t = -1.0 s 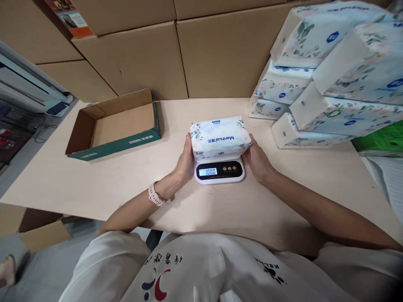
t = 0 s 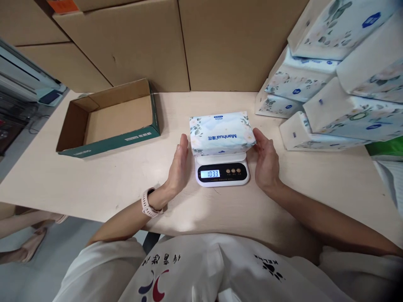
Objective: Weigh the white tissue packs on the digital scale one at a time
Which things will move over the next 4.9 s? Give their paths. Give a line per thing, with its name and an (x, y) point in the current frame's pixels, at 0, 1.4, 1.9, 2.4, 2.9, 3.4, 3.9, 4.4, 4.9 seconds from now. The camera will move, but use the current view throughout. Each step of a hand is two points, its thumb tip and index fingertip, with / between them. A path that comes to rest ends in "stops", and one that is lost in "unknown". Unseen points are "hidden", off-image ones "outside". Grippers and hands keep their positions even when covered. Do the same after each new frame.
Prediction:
white floral tissue pack: (222, 134) (222, 134) (222, 134) (222, 134) (222, 134) (250, 140) (341, 177) stops
shallow green cardboard box: (111, 118) (111, 118) (111, 118) (111, 118) (111, 118) (111, 118) (111, 118) (111, 118) (128, 111)
left hand: (180, 138)/(188, 125) (178, 142)/(188, 125) (178, 141)/(189, 126) (179, 142)/(189, 126) (180, 144)/(190, 125) (213, 168)/(219, 134) (326, 203)/(298, 168) (160, 136)/(150, 121) (155, 133)/(148, 136)
right hand: (268, 139)/(250, 128) (267, 139)/(249, 130) (266, 140)/(249, 130) (265, 141)/(248, 132) (260, 145)/(248, 132) (284, 161)/(278, 136) (396, 193)/(384, 185) outside outside

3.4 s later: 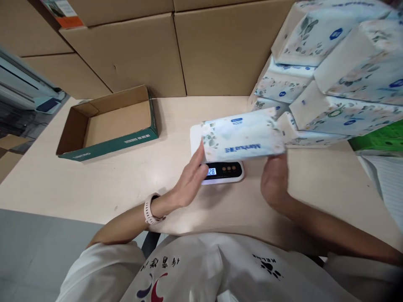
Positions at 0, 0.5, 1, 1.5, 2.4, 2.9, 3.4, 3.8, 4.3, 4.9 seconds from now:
white floral tissue pack: (242, 137) (327, 168) stops
white floral tissue pack: (362, 61) (362, 61) (362, 61) (362, 61) (362, 61) outside (358, 57) (214, 133) stops
shallow green cardboard box: (110, 123) (110, 123) (110, 123) (127, 114) stops
left hand: (209, 162)/(213, 132) (314, 191)/(289, 163) (158, 137)/(148, 123) (153, 134)/(146, 138) (322, 170)/(292, 146) outside (270, 60)/(290, 28) (191, 145)/(192, 117) (162, 140)/(169, 126) (175, 147)/(187, 136)
right hand: (274, 155)/(268, 133) (374, 179)/(365, 173) (396, 193)/outside (385, 196)/outside outside outside (340, 106)/(362, 46) (235, 135)/(235, 114) (263, 147)/(257, 127) (258, 148)/(247, 135)

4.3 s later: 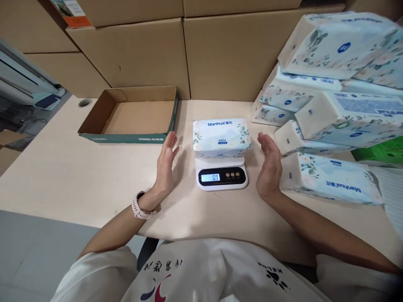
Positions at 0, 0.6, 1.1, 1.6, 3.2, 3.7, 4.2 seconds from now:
white floral tissue pack: (330, 178) (330, 178) (330, 178) (330, 178) (330, 178) (330, 178) (312, 151)
white floral tissue pack: (221, 138) (221, 138) (221, 138) (221, 138) (109, 106) (120, 107) (120, 107)
left hand: (168, 145)/(174, 130) (181, 152)/(192, 141) (182, 154)/(193, 141) (185, 154)/(192, 140) (155, 110)/(144, 105) (352, 222)/(310, 170) (267, 146)/(264, 121)
right hand: (269, 156)/(263, 135) (265, 157)/(253, 142) (264, 156)/(252, 141) (261, 155)/(254, 135) (153, 133)/(157, 136) unknown

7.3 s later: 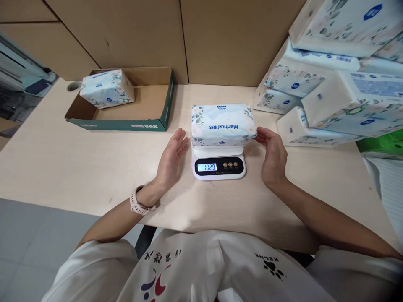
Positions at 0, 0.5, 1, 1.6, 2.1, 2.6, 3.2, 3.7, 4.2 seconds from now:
white floral tissue pack: (223, 124) (223, 124) (223, 124) (211, 86) (146, 81) (138, 90) (143, 86) stops
white floral tissue pack: (107, 89) (107, 89) (107, 89) (107, 89) (107, 89) (93, 90) (101, 88) stops
white floral tissue pack: (354, 104) (354, 104) (354, 104) (354, 104) (354, 104) (354, 104) (354, 104) (354, 104) (290, 91)
left hand: (176, 136)/(184, 127) (176, 135)/(186, 126) (178, 137)/(187, 126) (176, 94)/(189, 77) (124, 64)/(133, 72) (110, 87)/(118, 84) (120, 50)/(117, 59) unknown
right hand: (273, 136)/(256, 129) (273, 139)/(256, 134) (271, 139)/(254, 133) (224, 119)/(240, 81) (148, 88)/(144, 61) (153, 93)/(149, 80) (146, 110)/(134, 87) unknown

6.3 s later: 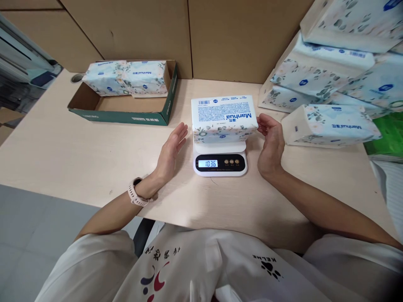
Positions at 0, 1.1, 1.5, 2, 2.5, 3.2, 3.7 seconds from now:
white floral tissue pack: (224, 118) (224, 118) (224, 118) (214, 112) (97, 78) (82, 99) (95, 98)
left hand: (175, 130)/(186, 122) (177, 130)/(196, 128) (176, 131)/(194, 128) (194, 128)/(201, 111) unknown
right hand: (275, 128)/(257, 117) (272, 129)/(252, 125) (272, 129)/(256, 121) (236, 132)/(241, 103) (109, 99)/(124, 84) (253, 146)/(253, 127) unknown

